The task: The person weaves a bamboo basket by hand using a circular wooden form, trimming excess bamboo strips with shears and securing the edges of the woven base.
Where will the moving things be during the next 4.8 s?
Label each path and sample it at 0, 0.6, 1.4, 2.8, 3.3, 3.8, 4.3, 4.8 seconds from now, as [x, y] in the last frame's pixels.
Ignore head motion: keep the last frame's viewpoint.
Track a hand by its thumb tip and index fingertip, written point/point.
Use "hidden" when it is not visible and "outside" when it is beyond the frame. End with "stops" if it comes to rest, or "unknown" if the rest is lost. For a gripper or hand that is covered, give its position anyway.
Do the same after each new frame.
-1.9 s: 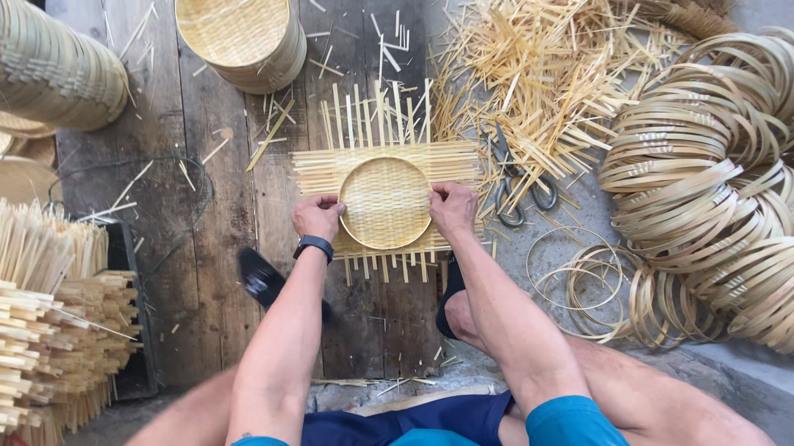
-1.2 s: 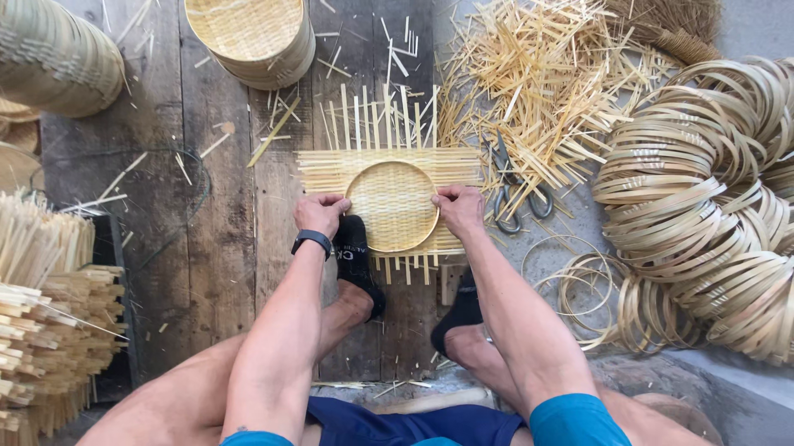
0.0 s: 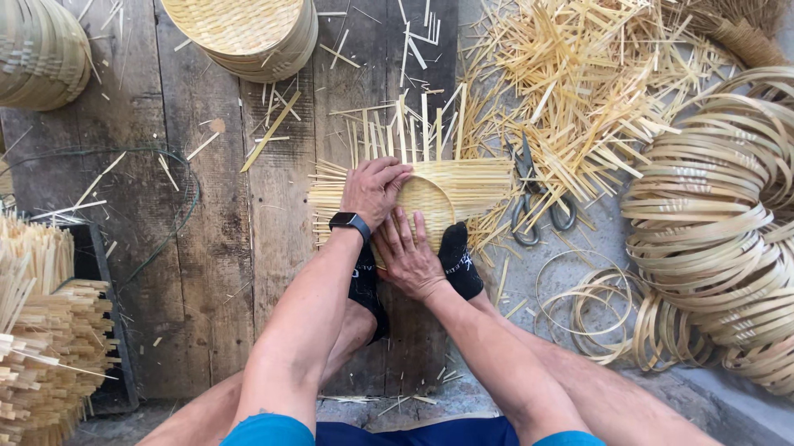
woven bamboo mat (basket base): [412, 208] [416, 209] [407, 220] [404, 228] [411, 239] [412, 230] [416, 236] [419, 241]
round wooden form: hidden hidden hidden [403, 225] [412, 233] [416, 225] [419, 234] [423, 240]
metal shears: [531, 190] [531, 190] [531, 190] [511, 211] [507, 265] [462, 220] [472, 221] [489, 221]
left hand: [408, 178]/[407, 168] [407, 175]/[408, 170] [390, 166]/[385, 182] [430, 242]/[386, 199] [427, 262]/[434, 205] [437, 247]/[419, 203] [433, 260]/[435, 214] [425, 271]/[447, 229]
right hand: [377, 269]/[373, 225] [391, 265]/[387, 228] [471, 154]/[453, 163] [515, 250]/[521, 230] [499, 281]/[519, 273] [474, 251]/[499, 230] [498, 230]/[505, 222] [509, 229]/[513, 225]

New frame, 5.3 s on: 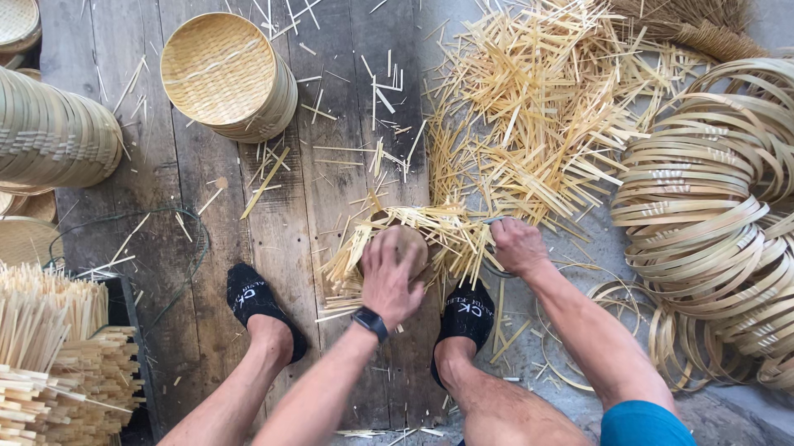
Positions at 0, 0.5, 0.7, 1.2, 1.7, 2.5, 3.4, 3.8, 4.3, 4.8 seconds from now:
metal shears: [481, 232] [479, 235] [473, 228] [474, 231] [481, 247] [481, 246] [473, 246] [450, 235] [540, 178] [516, 278]
left hand: [419, 283]/[413, 241] [418, 280]/[399, 239] [414, 285]/[405, 241] [431, 268]/[381, 233] [417, 282]/[401, 230] [419, 276]/[411, 232] [417, 283]/[417, 236] [411, 296]/[428, 252] [421, 281]/[409, 230] [419, 265]/[377, 227]
right hand: [498, 239]/[500, 235] [490, 237]/[496, 232] [487, 237]/[496, 228] [481, 240]/[492, 227] [478, 245]/[480, 234] [492, 250]/[494, 240] [494, 256]/[505, 251] [484, 238]/[486, 232] [526, 196]/[534, 210] [518, 301]/[530, 288]

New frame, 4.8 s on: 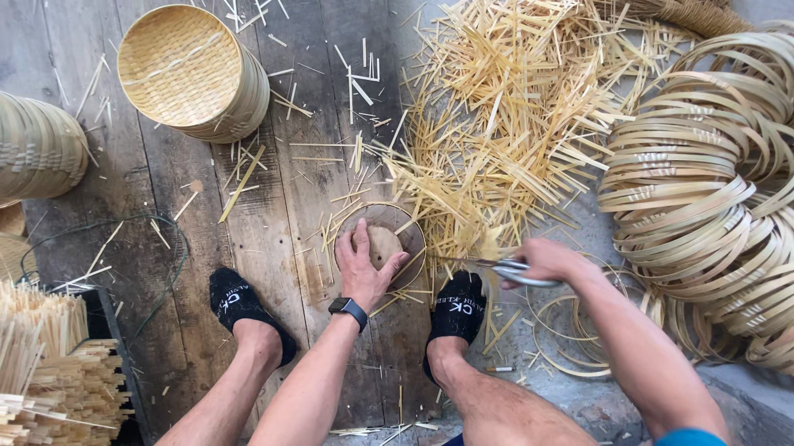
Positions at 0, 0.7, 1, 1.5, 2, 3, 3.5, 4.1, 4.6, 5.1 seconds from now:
woven bamboo mat (basket base): hidden hidden hidden hidden hidden hidden [370, 257] [376, 218] [172, 59] [170, 61]
thin bamboo hoop: [378, 247] [386, 254] [391, 254] [389, 259] [388, 262] [383, 255] [369, 258] [375, 219] [166, 58] [162, 60]
round wooden form: [378, 248] [378, 248] [378, 248] [384, 263] [382, 260] [389, 272] [463, 238] [494, 235] stops
metal shears: [502, 266] [493, 188] stops
left hand: [404, 257]/[360, 220] [396, 207]/[387, 205] [409, 212]/[398, 208] [346, 238]/[340, 238] [346, 245]/[345, 246] [375, 272]/[366, 249] [327, 236]/[331, 247] [361, 269]/[375, 253] [184, 123]/[196, 111] [198, 128]/[203, 103]
right hand: [505, 290]/[518, 275] [451, 238]/[463, 224] [427, 244]/[430, 244] [426, 262]/[427, 260] [432, 255]/[425, 258] [384, 288]/[411, 228] [467, 247]/[486, 210] [480, 247]/[518, 212] stops

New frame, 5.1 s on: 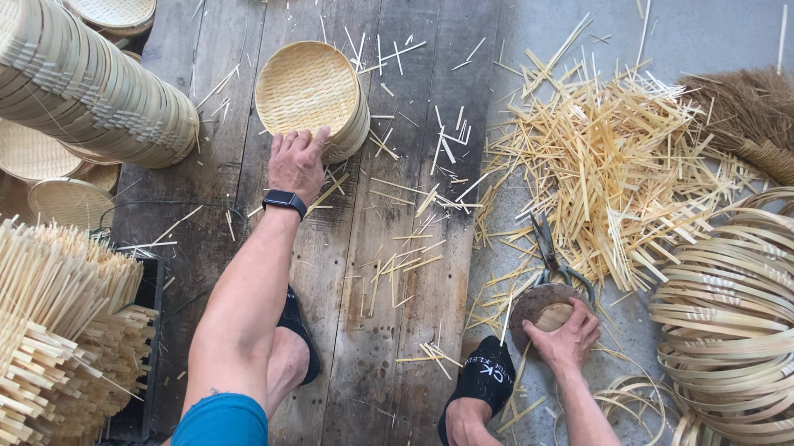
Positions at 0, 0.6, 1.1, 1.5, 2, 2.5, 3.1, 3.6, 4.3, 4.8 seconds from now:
round wooden form: [546, 318] [534, 310] [434, 286] [435, 268] [435, 268] hidden hidden hidden hidden hidden
woven bamboo mat (basket base): hidden hidden outside outside outside [366, 275] [428, 285] [426, 286] [430, 278] [429, 299]
left hand: [312, 149]/[324, 130] [383, 217]/[378, 190] [339, 286]/[343, 253] [37, 387]/[34, 353] outside [372, 370]/[382, 360] [415, 314]/[390, 277] [415, 314]/[385, 273] [415, 327]/[439, 299] [422, 334]/[443, 295]
right hand: [526, 325]/[573, 299] [531, 319]/[545, 290] [455, 305]/[453, 314] [454, 337]/[450, 336] [468, 324]/[461, 323] [519, 341]/[476, 330] [495, 321]/[497, 311] [452, 318]/[472, 292] [454, 317]/[476, 294] [635, 415]/[664, 419]

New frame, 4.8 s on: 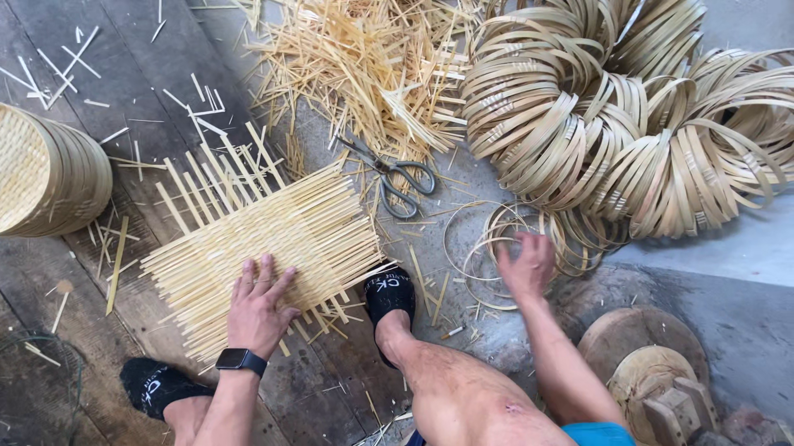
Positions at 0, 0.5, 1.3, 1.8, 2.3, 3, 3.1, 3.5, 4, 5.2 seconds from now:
woven bamboo mat (basket base): [264, 258] [264, 258] [264, 258] [264, 258] [264, 258] [264, 258] [264, 258] [264, 258] [264, 258] [279, 237]
thin bamboo hoop: [494, 254] [467, 290] [351, 376] [288, 340] [277, 324] [287, 277] [290, 276] [285, 264] [294, 259] [295, 258]
left hand: [300, 312]/[293, 267] [314, 285]/[293, 257] [220, 323]/[272, 343] [190, 314]/[210, 336] [160, 308]/[181, 332] [238, 297]/[228, 288] [243, 298]/[232, 286] [239, 284]/[230, 280] [248, 278]/[238, 275] [268, 223]/[266, 210]
right hand: [500, 246]/[517, 234] [477, 240]/[477, 235] [263, 366]/[274, 338] [314, 259]/[320, 286] [307, 254]/[319, 283] [324, 251]/[327, 240] [325, 249]/[325, 235] [323, 239]/[322, 230] [334, 232]/[336, 223] [291, 321]/[259, 283]

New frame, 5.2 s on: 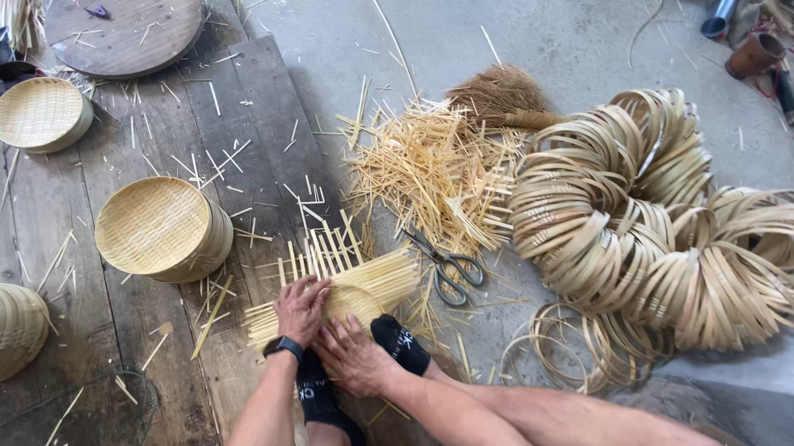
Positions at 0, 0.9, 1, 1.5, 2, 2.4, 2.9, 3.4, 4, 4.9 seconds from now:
round wooden form: hidden hidden hidden hidden hidden hidden hidden hidden [351, 366] [352, 333]
metal shears: [443, 263] [443, 263] [443, 263] [443, 263] [443, 263] [443, 263] [443, 263] [443, 263] [443, 279] [447, 323]
woven bamboo mat (basket base): [337, 301] [343, 332] [343, 333] [342, 336] [343, 335] [344, 338] [343, 341] [358, 309] [352, 371] [352, 335]
thin bamboo hoop: [345, 325] [343, 336] [344, 336] [343, 339] [344, 337] [344, 340] [344, 342] [360, 305] hidden hidden
left hand: [328, 292]/[327, 282] [326, 287]/[324, 289] [326, 288]/[325, 290] [327, 289]/[325, 297] [327, 289]/[326, 295] [295, 316]/[286, 319] [302, 325]/[292, 327] [359, 316]/[345, 301] [353, 355]/[316, 333] [386, 349]/[351, 301]
right hand: [333, 383]/[315, 340] [340, 286]/[338, 285] [340, 285]/[339, 286] [342, 282]/[350, 304] [342, 282]/[353, 305] [307, 304]/[328, 294] [306, 303]/[327, 292] [512, 271]/[524, 267] [462, 315]/[470, 292] [444, 336]/[453, 320]

